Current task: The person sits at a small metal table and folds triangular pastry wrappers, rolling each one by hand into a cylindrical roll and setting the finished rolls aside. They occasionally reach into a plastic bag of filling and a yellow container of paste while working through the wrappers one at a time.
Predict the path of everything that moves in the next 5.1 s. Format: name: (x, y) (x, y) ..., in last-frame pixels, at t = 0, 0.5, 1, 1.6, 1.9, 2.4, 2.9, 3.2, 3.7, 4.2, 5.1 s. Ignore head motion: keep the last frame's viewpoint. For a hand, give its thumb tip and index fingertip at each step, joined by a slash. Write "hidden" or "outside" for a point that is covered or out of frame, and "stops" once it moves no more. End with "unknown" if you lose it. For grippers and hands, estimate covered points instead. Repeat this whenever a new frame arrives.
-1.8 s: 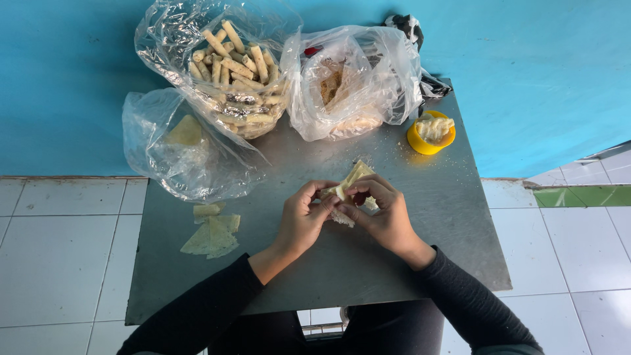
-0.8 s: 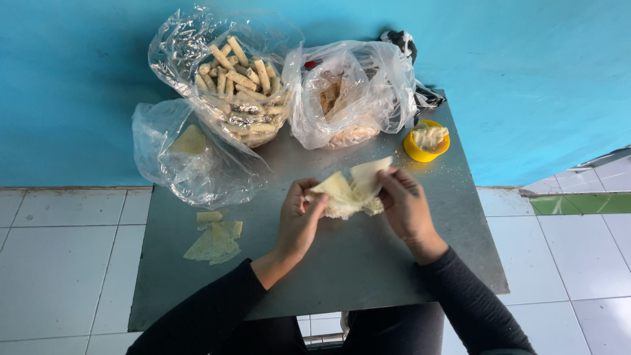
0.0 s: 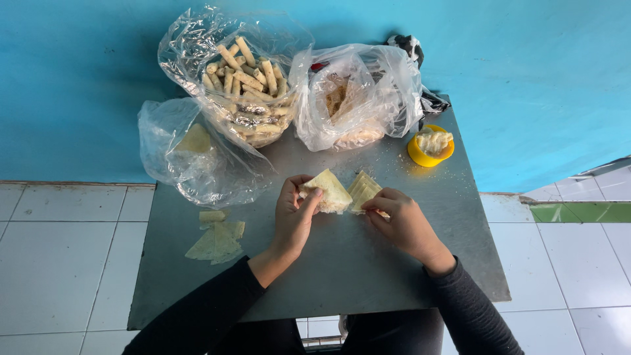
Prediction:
stack of triangular pastry wrappers: (327, 192) (334, 195) (345, 206) (343, 209) (339, 209) (333, 203) (335, 204) (335, 205) (336, 208) (338, 209) (323, 194)
triangular pastry wrapper: hidden hidden (359, 199) (354, 203) (349, 205) (341, 196) (343, 202) (354, 203) (347, 205) (356, 207) (365, 207)
left hand: (318, 190)/(315, 180) (327, 196)/(324, 182) (339, 207)/(339, 191) (337, 204)/(337, 191) (349, 219)/(341, 194) (337, 205)/(332, 189) (347, 215)/(337, 192) (335, 206)/(333, 189) (339, 210)/(337, 196) (339, 208)/(337, 193) (319, 192)/(317, 180)
right hand: (369, 215)/(366, 208) (371, 198)/(373, 192) (367, 199)/(362, 199) (365, 202)/(356, 202) (357, 214)/(353, 211) (351, 221)/(351, 207) (354, 215)/(351, 210) (369, 194)/(360, 194) (349, 214)/(349, 203) (355, 203)/(347, 192) (369, 215)/(369, 199)

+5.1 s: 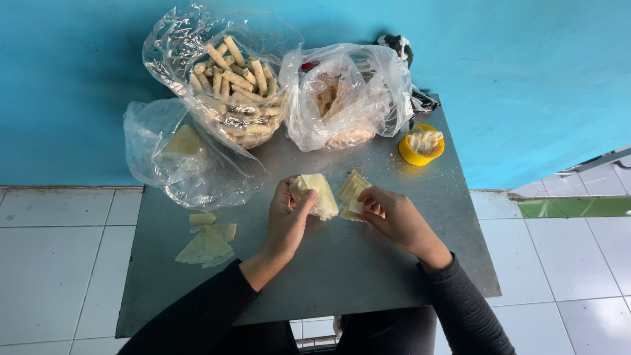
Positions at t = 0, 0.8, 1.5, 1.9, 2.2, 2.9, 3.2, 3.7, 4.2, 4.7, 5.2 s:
stack of triangular pastry wrappers: (315, 194) (318, 196) (334, 204) (335, 213) (324, 202) (337, 204) (320, 187) (301, 185) (279, 192) (254, 184) (263, 193)
triangular pastry wrapper: (357, 206) (357, 209) (364, 218) (364, 218) (364, 218) (364, 218) (364, 218) hidden hidden hidden hidden
pale pastry wrapper: hidden hidden hidden (350, 202) (354, 194) (374, 203) (392, 213) (365, 214) (362, 213) (362, 215) (371, 217)
left hand: (310, 192)/(309, 180) (314, 194)/(312, 181) (336, 213)/(332, 196) (336, 218)/(330, 203) (322, 200)/(317, 189) (326, 209)/(321, 192) (311, 187)/(305, 177) (297, 171)/(287, 163) (270, 172)/(268, 162) (305, 187)/(303, 175) (350, 207)/(348, 185)
right hand: (361, 214)/(361, 198) (364, 222)/(361, 213) (342, 234)/(352, 201) (354, 210)/(350, 204) (389, 177)/(382, 180) (388, 200)/(389, 195) (406, 204)/(399, 193) (373, 214)/(369, 208) (365, 223)/(360, 213) (360, 225)/(361, 207) (410, 158)/(409, 128)

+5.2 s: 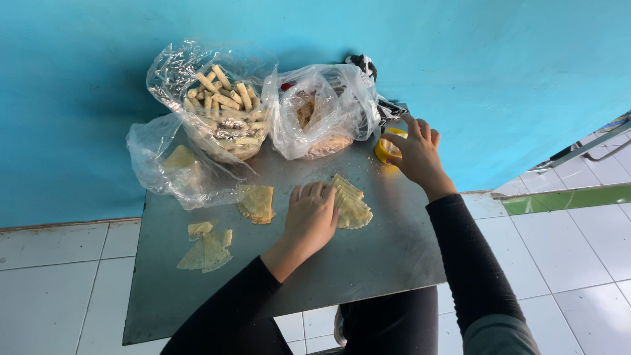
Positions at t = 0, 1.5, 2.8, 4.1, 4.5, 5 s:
left hand: (337, 211)/(333, 191) (341, 214)/(323, 185) stops
right hand: (388, 163)/(383, 136) (373, 211)/(348, 197) (367, 202)/(346, 192) (362, 183)/(333, 177) (358, 192)/(331, 182) (369, 195)/(347, 175)

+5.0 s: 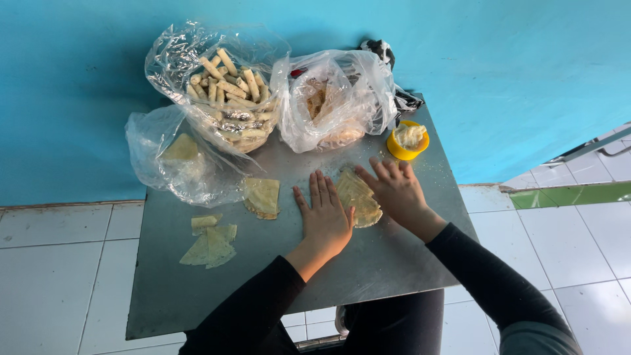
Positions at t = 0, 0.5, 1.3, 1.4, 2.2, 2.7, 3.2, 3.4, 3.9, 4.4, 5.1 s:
small clear plastic spoon: hidden hidden hidden hidden hidden hidden (344, 98) (344, 97) (334, 98) (370, 138) (373, 209)
left hand: (352, 208)/(326, 179) (345, 213)/(324, 178) (349, 221)/(337, 209) (349, 218)/(336, 206) (351, 213)/(340, 208) (355, 210)/(351, 203) (354, 210)/(351, 196) (352, 209)/(350, 195) (351, 209)/(349, 195) (349, 210)/(344, 196) (344, 210)/(340, 196)
right hand: (378, 189)/(356, 167) (388, 221)/(361, 208) (383, 147)/(377, 133) (356, 114)/(352, 102) (320, 100)/(318, 93) (340, 82)/(340, 83) (365, 86)/(356, 89) (362, 87)/(355, 89) (350, 90)/(343, 92) (408, 140)/(399, 139) (402, 206)/(394, 204)

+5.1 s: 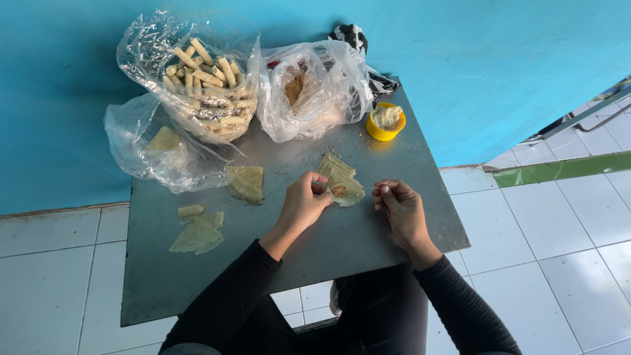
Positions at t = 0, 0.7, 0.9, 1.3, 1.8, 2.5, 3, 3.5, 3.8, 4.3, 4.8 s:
small clear plastic spoon: (357, 191) (373, 193) (377, 177) (305, 82) hidden hidden hidden hidden hidden hidden hidden
left hand: (329, 195)/(324, 182) (329, 190)/(326, 181) (326, 189)/(328, 180) (331, 194)/(333, 183) (339, 195)/(333, 188) (341, 204)/(335, 196) (335, 199)/(335, 201) (338, 203)/(337, 198) (339, 202)/(337, 198) (343, 197)/(335, 190) (336, 187)/(334, 188)
right hand: (384, 187)/(376, 185) (398, 200)/(392, 197) (411, 180)/(402, 178) (316, 86)/(314, 74) (364, 195)/(367, 189) (351, 198)/(349, 188) (349, 199)/(347, 190) (354, 196)/(352, 188) (352, 197)/(348, 189) (347, 197)/(346, 191) (344, 182)/(346, 180)

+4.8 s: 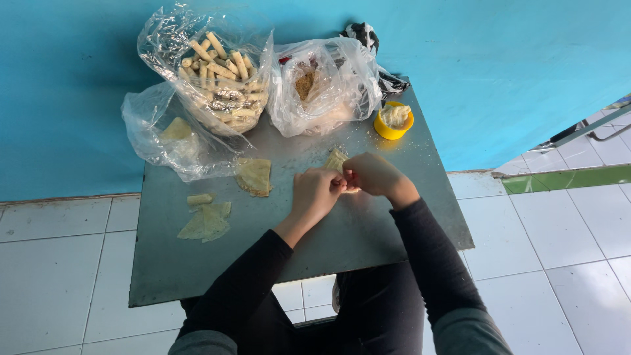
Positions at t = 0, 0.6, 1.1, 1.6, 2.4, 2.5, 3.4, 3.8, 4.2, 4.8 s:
pale pastry wrapper: (349, 185) (345, 184) (348, 183) (345, 179) (341, 176) (341, 177) (340, 175) (341, 175) (365, 139) hidden
left hand: (343, 185)/(341, 185) (339, 185)/(334, 185) (341, 186)/(338, 185) (341, 178)/(335, 175) (337, 174)/(332, 172) (336, 180)/(333, 173) (330, 163)/(321, 160) (333, 185)/(322, 175) (337, 184)/(327, 179) (336, 168)/(335, 168)
right hand: (351, 180)/(353, 179) (351, 183)/(354, 179) (352, 190)/(353, 182) (347, 177)/(350, 171) (346, 173)/(347, 166) (347, 178)/(347, 171) (350, 167)/(347, 161) (354, 173)/(347, 157) (365, 142)/(365, 136) (342, 87)/(344, 84)

